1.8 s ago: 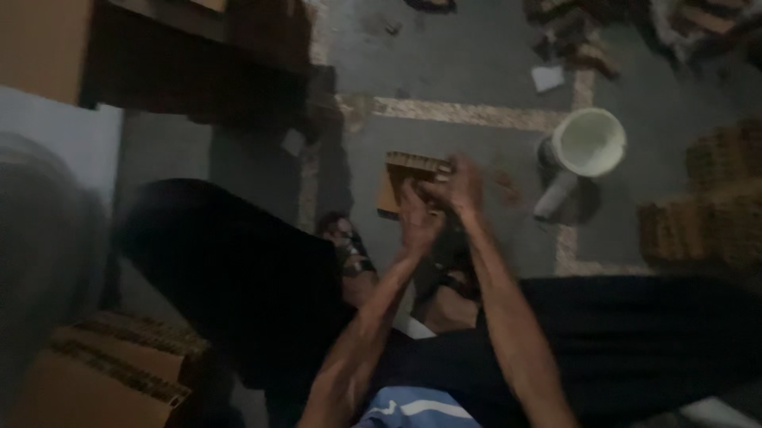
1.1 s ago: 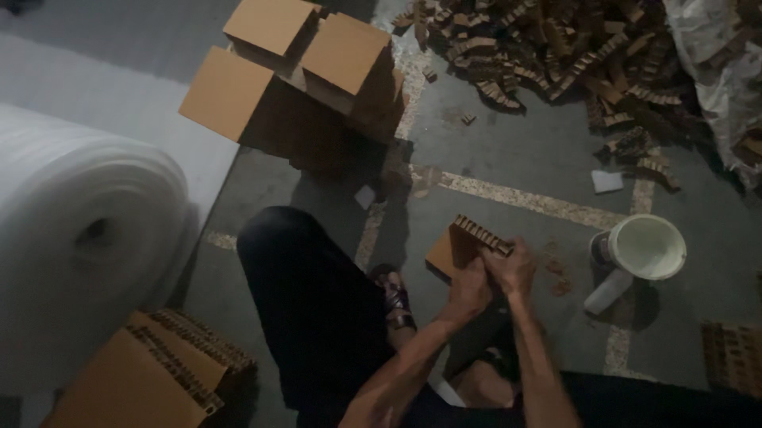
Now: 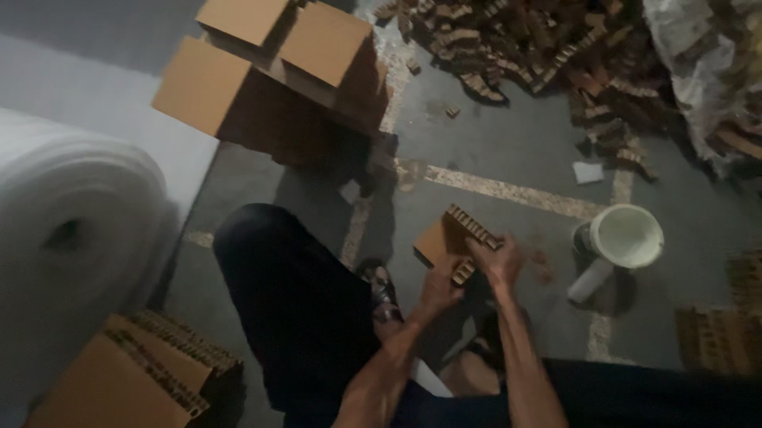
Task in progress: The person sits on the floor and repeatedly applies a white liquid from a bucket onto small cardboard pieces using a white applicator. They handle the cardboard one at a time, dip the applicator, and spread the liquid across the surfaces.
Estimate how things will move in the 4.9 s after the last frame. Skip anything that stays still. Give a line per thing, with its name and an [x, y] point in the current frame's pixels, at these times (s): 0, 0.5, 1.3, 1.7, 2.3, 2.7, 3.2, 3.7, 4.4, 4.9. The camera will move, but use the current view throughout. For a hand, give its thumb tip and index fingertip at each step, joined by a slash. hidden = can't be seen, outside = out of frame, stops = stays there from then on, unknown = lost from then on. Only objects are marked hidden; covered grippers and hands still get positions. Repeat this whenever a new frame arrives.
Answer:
folded honeycomb cardboard corner piece: [452, 238] [452, 237] [469, 231] [465, 237] [486, 258] [486, 256] [481, 261] stops
left hand: [461, 286]/[463, 259] [464, 284]/[465, 255] [453, 209]/[441, 205] [454, 211]/[437, 204] [471, 225]/[460, 225] [475, 228]/[463, 226] [474, 232]/[462, 229] stops
right hand: [470, 243]/[494, 243] [470, 242]/[496, 242] [494, 217]/[504, 208] [492, 233]/[505, 206] [661, 265]/[600, 164] [634, 282]/[597, 180] [610, 279]/[578, 183] [599, 277]/[567, 187] [595, 268]/[564, 185] [588, 268]/[562, 186]

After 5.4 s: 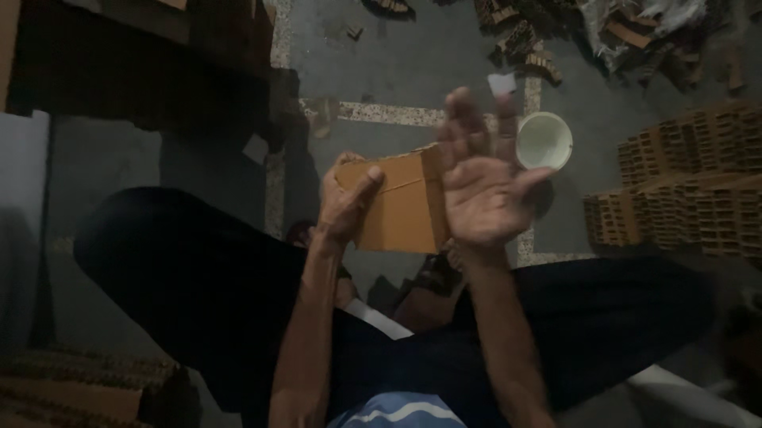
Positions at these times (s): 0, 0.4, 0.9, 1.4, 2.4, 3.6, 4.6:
folded honeycomb cardboard corner piece: [400, 202] [399, 193] [394, 187] [398, 198] [405, 206] [420, 211] [419, 193]
left hand: [378, 170]/[368, 169] [370, 165]/[365, 164] [366, 158]/[363, 162] [375, 164]/[370, 165] [392, 172]/[382, 173] [404, 176]/[393, 178] [374, 164]/[373, 167]
right hand: [544, 168]/[498, 96] [435, 179]/[433, 165] [437, 194]/[429, 181] [537, 175]/[501, 107] [528, 177]/[519, 91] [541, 134]/[538, 61] [617, 200]/[589, 136]

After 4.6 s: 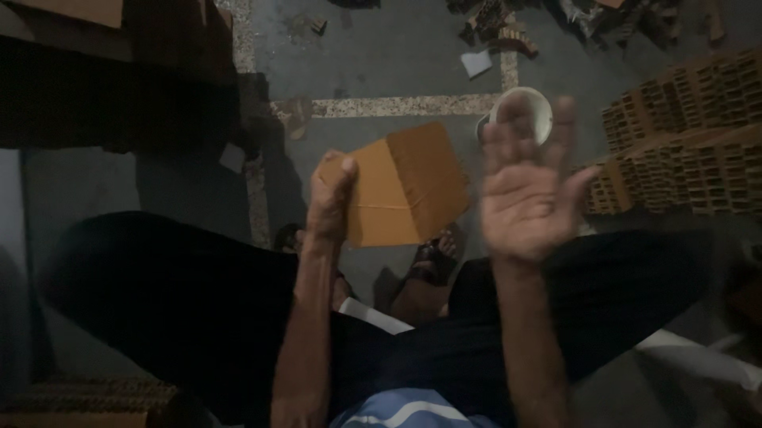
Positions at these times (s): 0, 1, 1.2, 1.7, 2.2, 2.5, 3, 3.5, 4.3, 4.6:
folded honeycomb cardboard corner piece: [399, 187] [398, 206] [396, 191] [402, 181] [429, 159] [431, 158] [427, 156] [420, 152] [422, 149] [405, 141]
left hand: [349, 164]/[350, 166] [362, 180]/[353, 175] [339, 172]/[342, 170] [340, 165]/[346, 136] [396, 201]/[367, 145] [403, 200]/[370, 143] [402, 197]/[368, 142] [393, 194]/[366, 138] [395, 188]/[367, 135] [368, 176]/[377, 157]
right hand: [592, 173]/[558, 110] [474, 162]/[485, 112] [486, 158]/[477, 118] [451, 206]/[441, 206] [440, 192]/[481, 131] [437, 197]/[484, 130] [436, 194]/[488, 130] [452, 188]/[495, 130] [466, 179]/[480, 132] [433, 212]/[450, 160]

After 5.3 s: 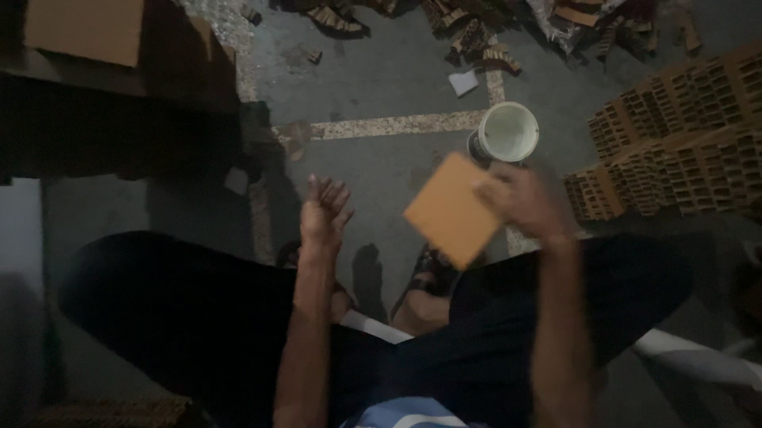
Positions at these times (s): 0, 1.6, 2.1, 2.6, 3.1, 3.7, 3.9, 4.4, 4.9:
three-panel honeycomb cardboard piece: hidden [174, 61] [380, 146] [359, 190] [348, 190] [352, 206] [355, 208] [358, 205] [356, 192]
white foam applicator: [498, 184] [498, 184] [498, 184] [498, 184] [498, 184] [511, 193] [557, 182] [517, 129] [530, 137]
left hand: [311, 181]/[330, 182] [186, 135]/[112, 95] [365, 185]/[374, 203] [316, 178]/[319, 188] [325, 194]/[307, 175] [318, 199]/[308, 198] [325, 199]/[311, 195] [326, 198]/[311, 193] [327, 184]/[323, 176]
right hand: [473, 188]/[479, 188] [399, 206]/[396, 209] [372, 224]/[388, 186] [424, 212]/[424, 196] [449, 189]/[449, 179] [528, 203]/[509, 201] [560, 183]/[555, 186] [509, 142]/[520, 135] [534, 134]/[545, 145]

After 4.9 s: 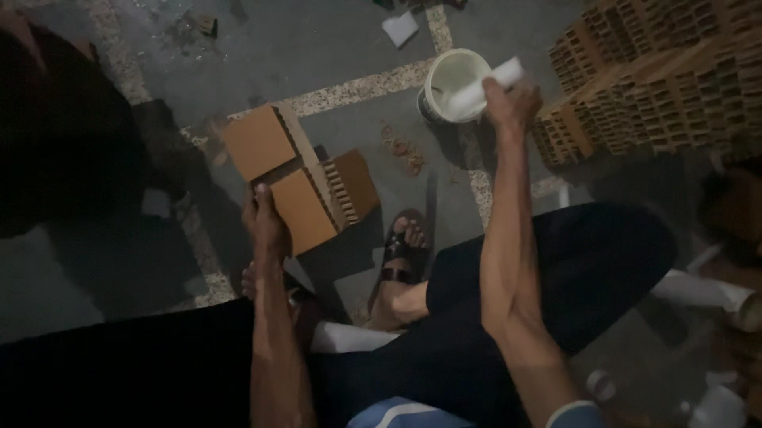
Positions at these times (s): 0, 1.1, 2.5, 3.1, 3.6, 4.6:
three-panel honeycomb cardboard piece: [300, 182] [287, 162] [293, 165] [294, 161] stops
white foam applicator: [486, 87] [350, 210] [336, 177] [334, 173] [349, 171] [387, 220]
left hand: [263, 183]/[258, 170] [254, 177]/[259, 156] [264, 178]/[269, 156] [261, 178]/[278, 156] [271, 176]/[295, 156] [268, 175]/[268, 152]
right hand: [490, 78]/[503, 88] [365, 196]/[372, 195] [357, 169]/[363, 160] [360, 159]/[360, 147] [371, 163]/[369, 151] [402, 210]/[412, 197]

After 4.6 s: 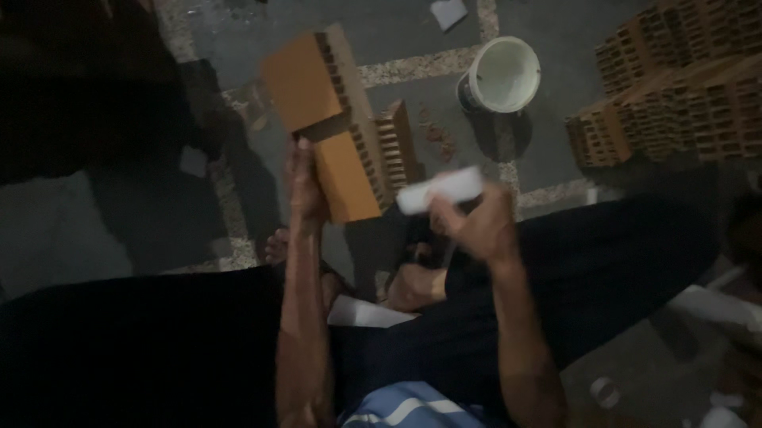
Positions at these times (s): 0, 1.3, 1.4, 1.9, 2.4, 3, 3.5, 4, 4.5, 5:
three-panel honeycomb cardboard piece: [338, 128] [329, 148] [336, 147] [349, 153] [355, 163] [360, 166] [372, 167] [376, 170] [376, 174] [384, 173]
white foam applicator: [439, 190] [521, 94] [517, 94] [411, 147] [416, 104] [430, 105] [448, 85] [455, 80] [450, 92] [482, 94]
left hand: [308, 143]/[307, 122] [298, 133]/[298, 122] [306, 134]/[297, 116] [326, 141]/[308, 114] [330, 146]/[315, 115] [333, 147]/[326, 115] [344, 149]/[341, 120] [343, 150]/[345, 124] [343, 152]/[346, 128] [347, 150]/[363, 139]
right hand: [441, 190]/[451, 178] [525, 85]/[522, 94] [517, 91]/[508, 94] [397, 149]/[410, 133] [397, 108]/[416, 94] [415, 115]/[433, 100] [433, 101]/[447, 86] [441, 94]/[456, 79] [434, 106]/[447, 83] [462, 107]/[474, 80]

